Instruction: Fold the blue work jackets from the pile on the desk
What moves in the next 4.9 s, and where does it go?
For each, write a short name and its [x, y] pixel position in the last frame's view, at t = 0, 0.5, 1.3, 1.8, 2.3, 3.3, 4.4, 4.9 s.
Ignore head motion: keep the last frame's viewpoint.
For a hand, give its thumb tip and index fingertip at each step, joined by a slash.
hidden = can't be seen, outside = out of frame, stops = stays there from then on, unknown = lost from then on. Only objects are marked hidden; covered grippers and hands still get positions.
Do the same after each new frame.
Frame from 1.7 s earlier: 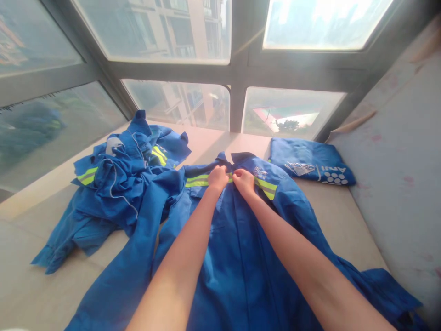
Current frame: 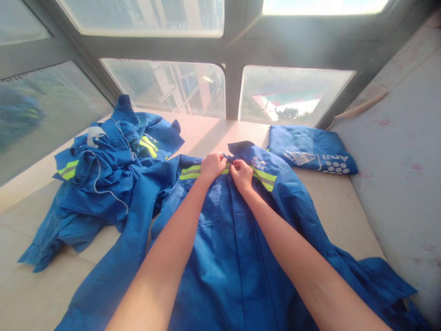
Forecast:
blue work jacket with yellow reflective stripes: [229, 235] [229, 236] [227, 239] [226, 251] [233, 257] [248, 321] [251, 309] [239, 264]
left hand: [225, 159]/[223, 162] [226, 161]/[226, 165] [226, 165]/[226, 170] [218, 165]/[213, 167] [196, 164]/[199, 160] [213, 234]/[203, 214] [211, 196]/[209, 186] [192, 159]/[190, 155]
right hand: [231, 165]/[231, 164] [230, 166]/[228, 167] [230, 169]/[229, 172] [230, 187]/[227, 184] [264, 141]/[255, 145] [293, 217]/[289, 200] [289, 190]/[284, 186] [285, 159]/[282, 162]

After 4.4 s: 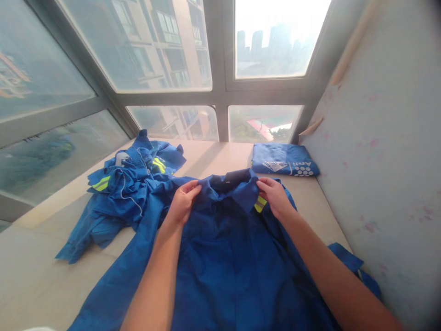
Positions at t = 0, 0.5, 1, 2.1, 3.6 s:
blue work jacket with yellow reflective stripes: [232, 259] [226, 237] [223, 243] [222, 236] [230, 203]
left hand: [205, 187]/[204, 183] [193, 168]/[192, 166] unknown
right hand: [255, 182]/[255, 182] [254, 164]/[253, 166] [251, 168]/[252, 174] [249, 171]/[251, 175] [264, 205]/[259, 196]

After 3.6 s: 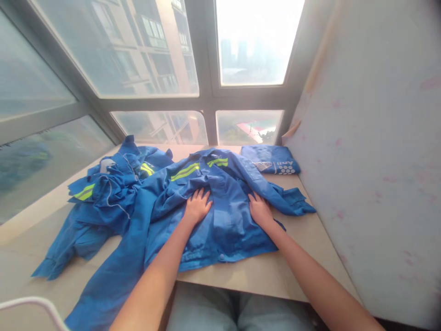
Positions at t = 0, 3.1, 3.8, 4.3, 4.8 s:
blue work jacket with yellow reflective stripes: [220, 204] [176, 81] [212, 200] [213, 205] [214, 205]
left hand: [212, 204]/[211, 194] outside unknown

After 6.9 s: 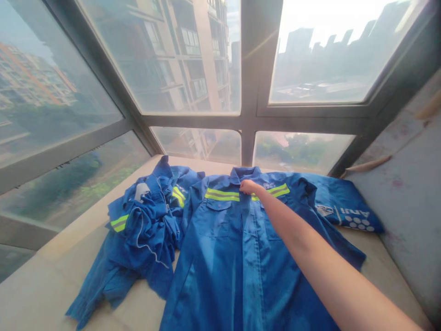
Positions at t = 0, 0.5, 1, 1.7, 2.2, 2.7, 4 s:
blue work jacket with yellow reflective stripes: [249, 248] [248, 253] [249, 253] [254, 252] [262, 268] [281, 306] [250, 256]
right hand: [239, 189]/[242, 191] [244, 190]/[242, 188] [244, 232]/[241, 219] [356, 253]/[357, 251] unknown

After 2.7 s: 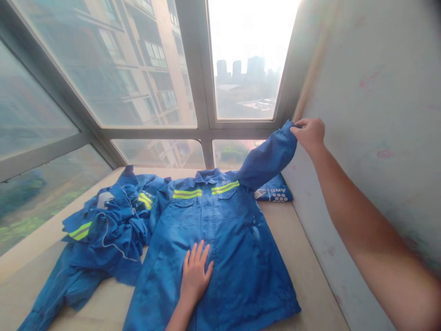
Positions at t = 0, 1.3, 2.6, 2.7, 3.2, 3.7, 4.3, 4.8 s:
blue work jacket with yellow reflective stripes: [209, 239] [207, 236] [215, 230] [216, 229] [214, 231] [214, 223] [213, 226] [211, 235]
left hand: [210, 262]/[210, 246] [256, 280]/[245, 273] [231, 177]/[230, 179] [229, 175]/[228, 176] [230, 181]/[231, 185] [229, 171]/[230, 173] [229, 199]/[226, 197] [261, 298]/[254, 269]
right hand: [291, 128]/[294, 127] [280, 269]/[278, 259] [253, 188]/[252, 189] [256, 189]/[255, 191] [256, 191]/[256, 189] [255, 192]/[256, 195] [273, 213]/[272, 212] [277, 268]/[273, 253]

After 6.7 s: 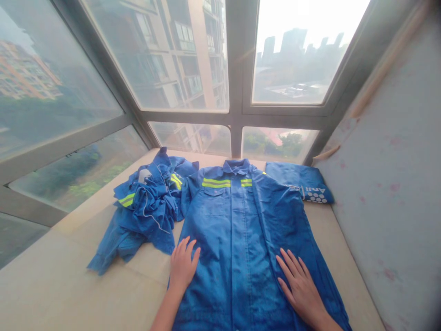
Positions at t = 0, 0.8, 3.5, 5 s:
right hand: [281, 278]/[276, 257] [289, 282]/[282, 262] [212, 178]/[211, 176] [206, 289]/[202, 286]

